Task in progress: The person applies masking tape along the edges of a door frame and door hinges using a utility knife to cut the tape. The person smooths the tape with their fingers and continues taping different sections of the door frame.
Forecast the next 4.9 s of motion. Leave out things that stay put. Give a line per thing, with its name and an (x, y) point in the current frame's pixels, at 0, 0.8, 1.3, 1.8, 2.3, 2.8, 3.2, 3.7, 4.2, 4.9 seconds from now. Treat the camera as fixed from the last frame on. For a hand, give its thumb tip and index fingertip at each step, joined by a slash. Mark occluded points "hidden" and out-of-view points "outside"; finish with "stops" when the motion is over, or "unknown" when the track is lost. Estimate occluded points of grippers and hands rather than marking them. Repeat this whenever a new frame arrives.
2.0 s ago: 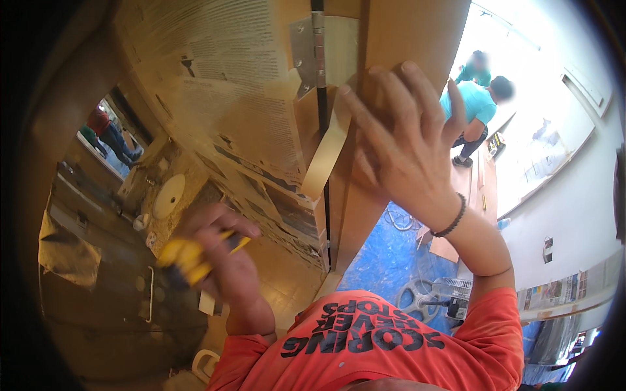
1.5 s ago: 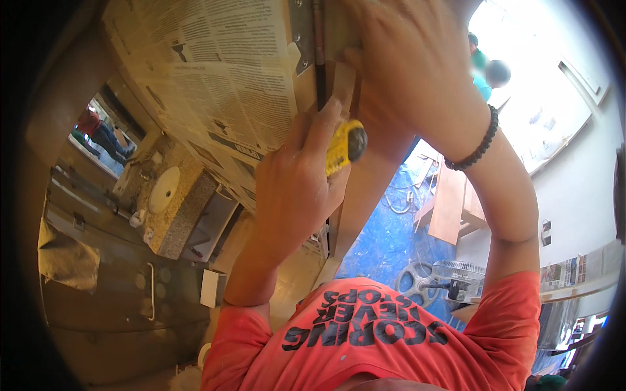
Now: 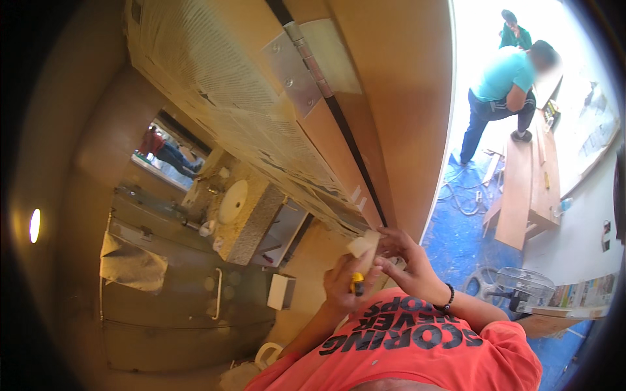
yellow utility knife: (357, 283) (257, 194) (251, 174) (216, 172) (204, 163) (381, 248) (358, 221) (205, 133) (171, 111) (180, 107)
roll of masking tape: (364, 244) (394, 257) (396, 258) (403, 261) (390, 259) (408, 208) (396, 188) (348, 184) (322, 154) (335, 140)
left hand: (375, 265)/(365, 247) (232, 157)/(246, 120) (243, 138)/(244, 117) (242, 135)/(219, 124) (209, 129)/(204, 125) (368, 247)/(400, 207) (365, 191)/(371, 175) (253, 113)/(242, 110) (202, 98)/(195, 92) (211, 92)/(201, 88)
right hand: (375, 262)/(379, 230) (396, 263)/(387, 244) (399, 264)/(390, 246) (406, 267)/(396, 250) (389, 259)/(382, 248) (405, 207)/(395, 204) (391, 192)/(380, 188) (338, 238)/(335, 168) (311, 229)/(321, 148) (317, 213)/(329, 136)

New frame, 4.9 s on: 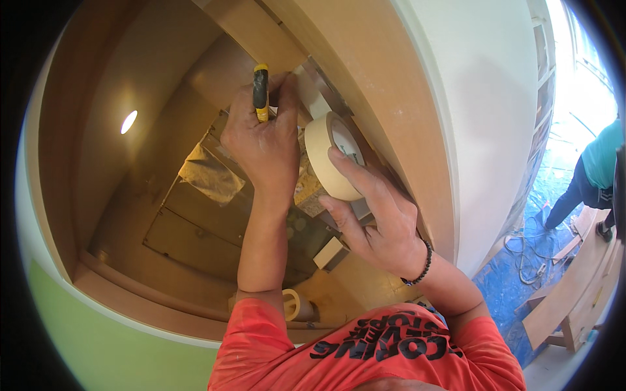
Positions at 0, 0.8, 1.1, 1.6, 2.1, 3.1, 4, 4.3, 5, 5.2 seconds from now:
yellow utility knife: (261, 93) (249, 104) (260, 100) (251, 94) (282, 81) (290, 62) (290, 56) (281, 55) (324, 101) (320, 101)
roll of masking tape: (335, 156) (331, 168) (336, 155) (348, 154) (350, 155) (359, 152) (358, 147) (358, 147) (362, 144) (367, 151)
left hand: (286, 87)/(279, 82) (281, 92)/(267, 87) (294, 86)/(272, 85) (277, 79)/(273, 67) (295, 82)/(284, 70) (304, 71)/(287, 70) (306, 67)/(286, 71) (302, 66)/(284, 64) (299, 106)/(319, 72) (294, 106)/(322, 66)
right hand: (324, 200)/(332, 152) (325, 211)/(332, 168) (328, 200)/(336, 153) (339, 195)/(350, 149) (341, 195)/(352, 146) (352, 189)/(368, 143) (353, 184)/(365, 136) (355, 182)/(366, 135) (362, 179)/(366, 140) (369, 192)/(371, 152)

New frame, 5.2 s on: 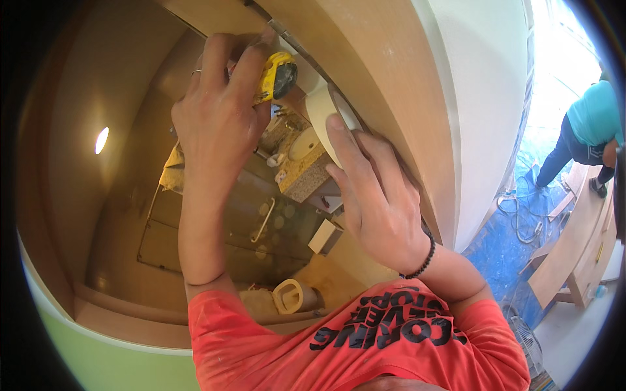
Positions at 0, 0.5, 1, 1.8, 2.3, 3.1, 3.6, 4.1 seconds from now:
yellow utility knife: (275, 78) (262, 84) (259, 84) (265, 86) (283, 123) (227, 149) (177, 186) (237, 166)
roll of masking tape: (333, 123) (341, 153) (354, 140) (353, 134) (351, 126) (353, 126) hidden hidden
left hand: (249, 89)/(270, 40) (243, 86)/(267, 45) (245, 82)/(266, 45) (241, 91)/(265, 42) (250, 121)/(278, 57) (238, 117)/(235, 70) (140, 221)/(186, 135) (284, 207)/(246, 154)
right hand: (343, 169)/(336, 123) (342, 187)/(329, 136) (329, 170)/(325, 108) (325, 167)/(328, 106) (334, 165)/(328, 107) (342, 161)/(328, 104) (329, 159)/(327, 112) (330, 171)/(332, 118)

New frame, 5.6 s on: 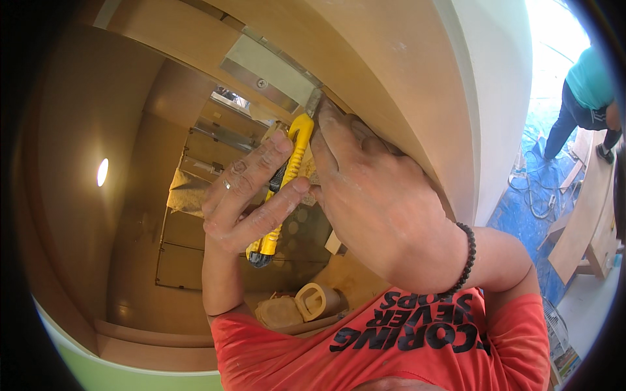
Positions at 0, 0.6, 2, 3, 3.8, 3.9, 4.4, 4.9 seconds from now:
yellow utility knife: (284, 186) (281, 188) (276, 200) (275, 201) (293, 148) (295, 149) (300, 150) (262, 181)
left hand: (305, 186)/(303, 175) (303, 186)/(302, 175) (293, 202)/(297, 183) (284, 207)/(285, 192) (275, 158)/(296, 95) (275, 158)/(297, 93) (287, 156)/(308, 89) (286, 162)/(281, 120)
right hand: (337, 179)/(335, 153) (340, 186)/(338, 154) (343, 189)/(337, 148) (345, 184)/(335, 138) (358, 178)/(343, 136) (363, 178)/(346, 133) (379, 211)/(360, 154) (388, 216)/(355, 166)

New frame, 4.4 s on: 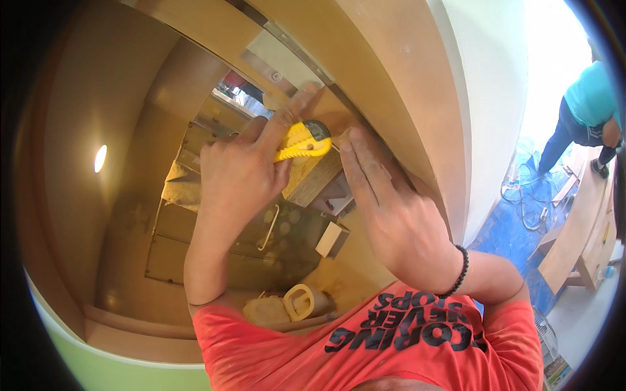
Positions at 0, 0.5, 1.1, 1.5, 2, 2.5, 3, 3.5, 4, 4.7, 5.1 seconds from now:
yellow utility knife: (303, 141) (266, 166) (266, 146) (209, 86) (211, 93) (204, 97) (203, 91) (193, 100) (190, 85) (192, 79) (194, 81)
roll of masking tape: hidden (355, 150) (345, 169) (351, 149) (330, 130) (330, 131) (335, 129) (334, 131) (332, 133) (337, 129) (330, 124)
left hand: (289, 147)/(316, 84) (290, 150)/(289, 110) (303, 134)/(293, 127) (258, 73)/(250, 69) (248, 64)/(235, 58) (243, 75)/(235, 70) (243, 74)/(235, 71) (242, 70)/(225, 67) (237, 74)/(232, 69) stops
right hand: (374, 205)/(359, 148) (383, 209)/(354, 159) (353, 200)/(337, 151) (332, 185)/(329, 119) (311, 164)/(305, 94) (310, 166)/(306, 96) (313, 165)/(308, 98) (312, 163)/(308, 97) (318, 161)/(309, 99) (313, 162)/(305, 110) (309, 160)/(298, 93)

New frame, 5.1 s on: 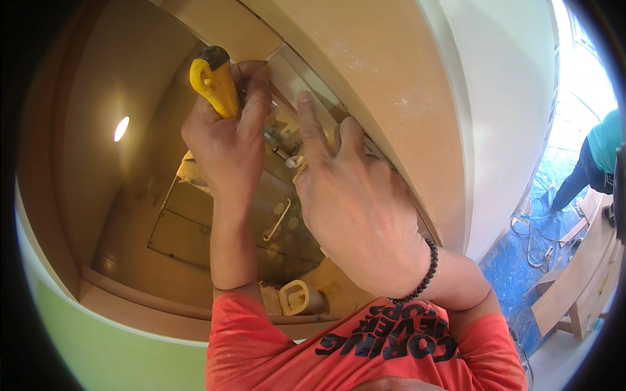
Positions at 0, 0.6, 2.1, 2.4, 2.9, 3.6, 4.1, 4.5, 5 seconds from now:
yellow utility knife: (215, 83) (218, 83) (247, 66) (239, 66) (243, 64) (234, 70) (235, 65) (232, 56) (229, 53)
roll of masking tape: (342, 143) (343, 143) (340, 144) (337, 137) (344, 137) (336, 135) (336, 132) stops
left hand: (257, 80)/(255, 73) (257, 80)/(256, 72) (255, 68)/(256, 45) (259, 56)/(251, 50) (262, 43)/(244, 28) (259, 74)/(259, 45) (253, 73)/(247, 49) (251, 74)/(245, 57) (252, 72)/(243, 56)
right hand: (318, 174)/(315, 107) (325, 167)/(323, 119) (325, 176)/(313, 114) (330, 172)/(320, 114) (324, 170)/(321, 111) (320, 169)/(317, 112) (318, 164)/(315, 108) (322, 163)/(317, 109) (320, 163)/(327, 117)

